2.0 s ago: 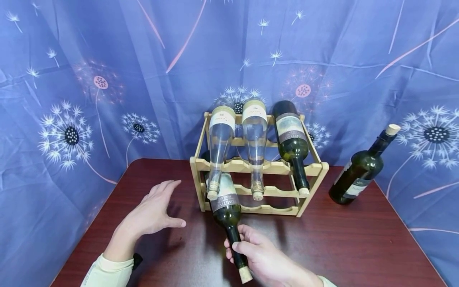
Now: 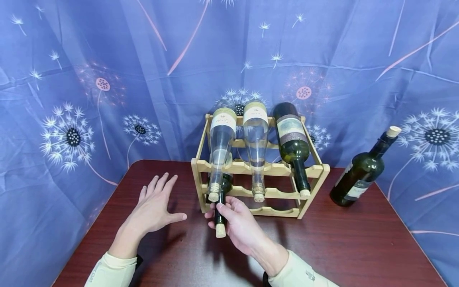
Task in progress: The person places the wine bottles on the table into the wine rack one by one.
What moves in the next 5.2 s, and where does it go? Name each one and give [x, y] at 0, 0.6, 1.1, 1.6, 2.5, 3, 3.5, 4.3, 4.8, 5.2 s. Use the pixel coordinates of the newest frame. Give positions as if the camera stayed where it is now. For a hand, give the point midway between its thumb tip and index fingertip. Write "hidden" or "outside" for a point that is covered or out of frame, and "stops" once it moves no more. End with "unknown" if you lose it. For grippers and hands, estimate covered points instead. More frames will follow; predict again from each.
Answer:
right hand: [217, 202] [220, 196] [220, 196] [221, 196] [220, 197] [228, 201] [237, 209] [253, 220] [271, 221] [287, 219]

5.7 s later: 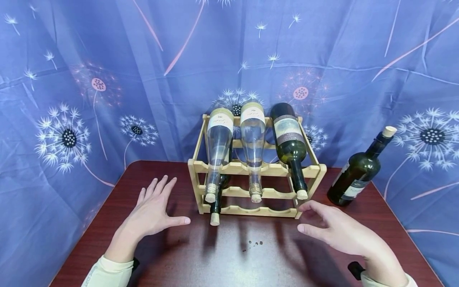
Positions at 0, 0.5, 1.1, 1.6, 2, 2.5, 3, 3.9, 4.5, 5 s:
right hand: [301, 220] [312, 212] [326, 201] [334, 196] [342, 193] [360, 186] [372, 178] [361, 176] stops

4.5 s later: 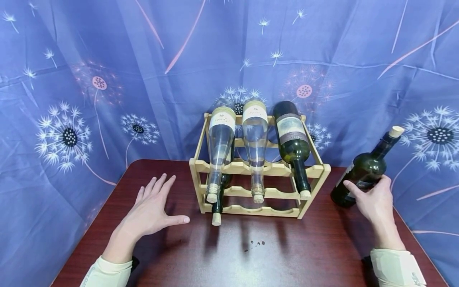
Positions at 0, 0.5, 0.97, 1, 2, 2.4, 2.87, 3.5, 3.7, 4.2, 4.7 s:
dark green wine bottle with white and blue crest label: [364, 174] [365, 172] [367, 174] [367, 175] [365, 188] [363, 196] [351, 203] [328, 217] [319, 221] [297, 228] [281, 232]
right hand: [364, 178] [367, 177] [366, 180] [366, 180] [364, 189] [357, 197] [343, 205] [323, 220] [316, 222] [296, 228] [281, 229]

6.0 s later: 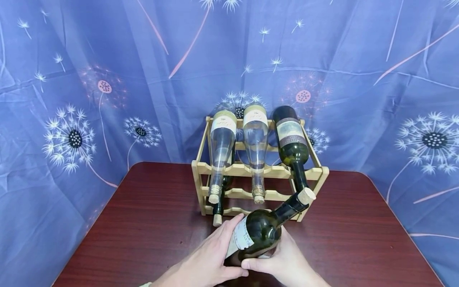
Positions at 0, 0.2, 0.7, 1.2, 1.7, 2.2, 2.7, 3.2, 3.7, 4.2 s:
dark green wine bottle with white and blue crest label: [257, 234] [255, 234] [255, 241] [249, 247] [246, 249] stops
left hand: [248, 242] [246, 243] [243, 248] [235, 253] [231, 255] [232, 258] [230, 256] [227, 257] [225, 258] [223, 260]
right hand: [250, 239] [250, 240] [267, 237] [285, 238] [294, 240] [279, 249] [274, 247] [276, 247] [278, 250] [280, 252]

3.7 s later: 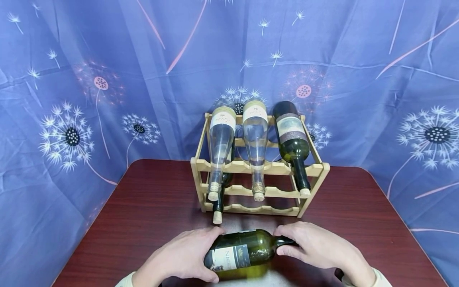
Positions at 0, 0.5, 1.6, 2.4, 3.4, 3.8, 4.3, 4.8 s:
dark green wine bottle with white and blue crest label: [245, 249] [245, 249] [246, 253] [247, 255] [247, 256] [251, 256] [256, 253] [263, 250]
left hand: [225, 256] [223, 257] [223, 259] [224, 263] [223, 267] [222, 267] [217, 261] [208, 252]
right hand: [278, 247] [280, 249] [281, 252] [277, 256] [281, 259] [286, 258] [296, 257] [305, 254]

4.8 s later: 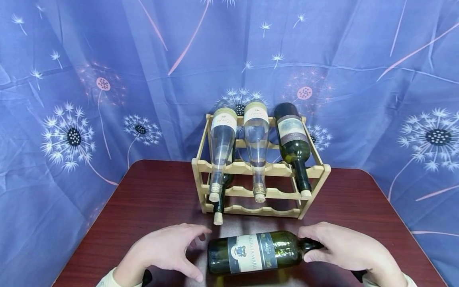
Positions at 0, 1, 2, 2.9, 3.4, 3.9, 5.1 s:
dark green wine bottle with white and blue crest label: [264, 251] [279, 239] [285, 219] [288, 212] [285, 213] [283, 216] [278, 211]
left hand: [209, 253] [196, 234] [189, 217] unknown
right hand: [306, 255] [323, 248] [326, 238] [326, 239] [321, 245] [319, 251] [309, 250]

